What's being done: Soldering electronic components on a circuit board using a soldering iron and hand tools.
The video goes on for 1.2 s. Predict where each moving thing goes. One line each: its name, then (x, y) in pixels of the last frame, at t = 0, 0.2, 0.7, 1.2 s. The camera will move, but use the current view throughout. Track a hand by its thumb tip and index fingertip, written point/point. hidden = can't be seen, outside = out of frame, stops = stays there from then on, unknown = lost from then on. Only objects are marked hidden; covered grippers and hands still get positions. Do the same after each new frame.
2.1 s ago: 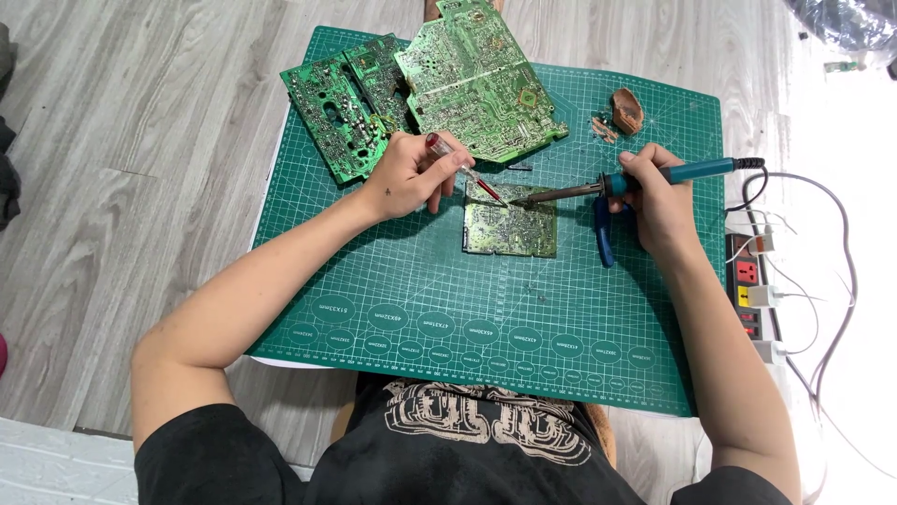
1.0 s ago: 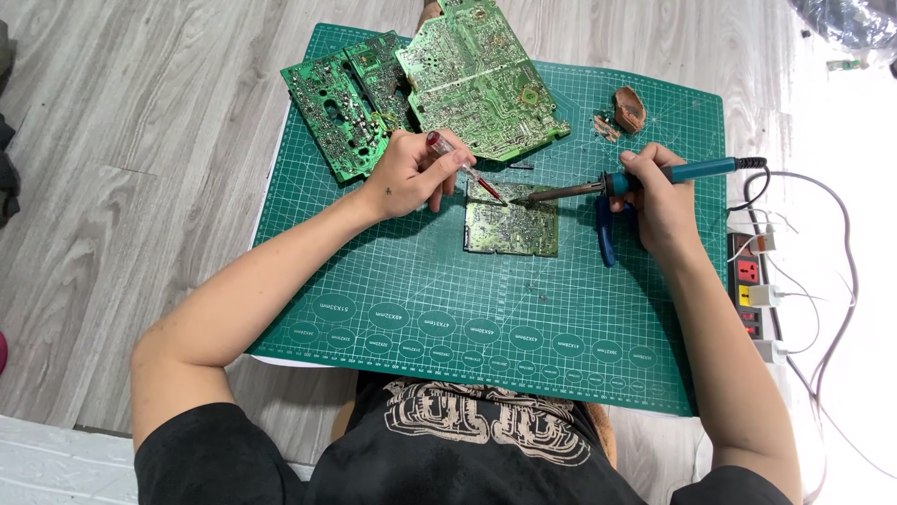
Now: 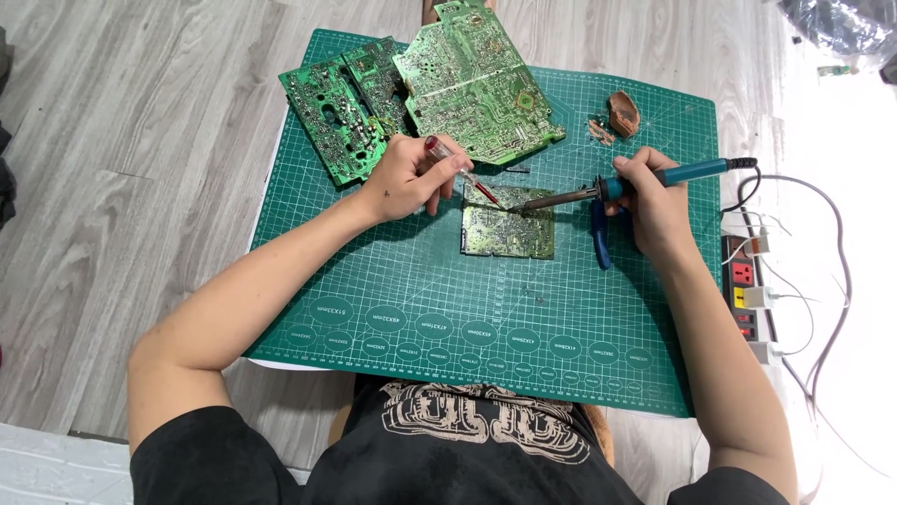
left hand: (458, 157)/(464, 177) (457, 156)/(463, 175) (456, 156)/(464, 172) (450, 149)/(453, 149)
right hand: (615, 157)/(624, 184) (615, 158)/(624, 184) (613, 158)/(623, 184) (632, 153)/(637, 182)

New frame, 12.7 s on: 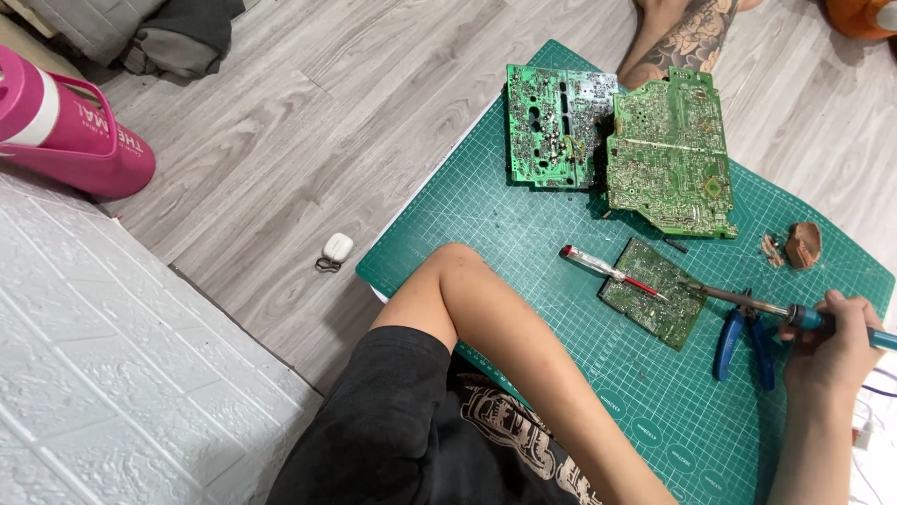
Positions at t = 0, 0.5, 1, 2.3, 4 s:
teal-handled soldering iron: (813, 320) (815, 318) (833, 332) (818, 329) (818, 321)
red and clear tester screwdriver: (614, 274) (614, 274) (614, 274) (618, 285) (664, 294)
right hand: (840, 296)/(834, 317) (837, 293)/(834, 314) (860, 307)/(852, 318) (840, 296)/(826, 326) (840, 291)/(836, 316)

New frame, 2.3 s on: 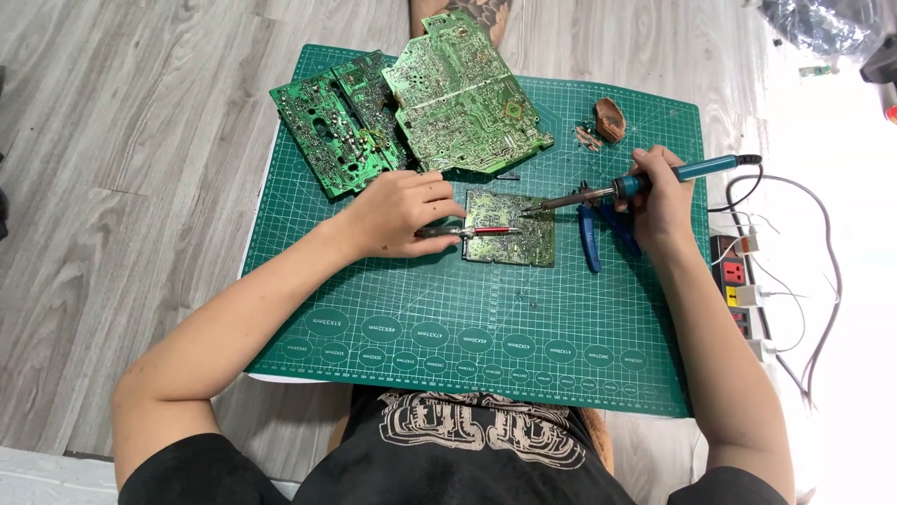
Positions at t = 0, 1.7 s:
left hand: (462, 232)/(455, 216) (359, 357)/(316, 411)

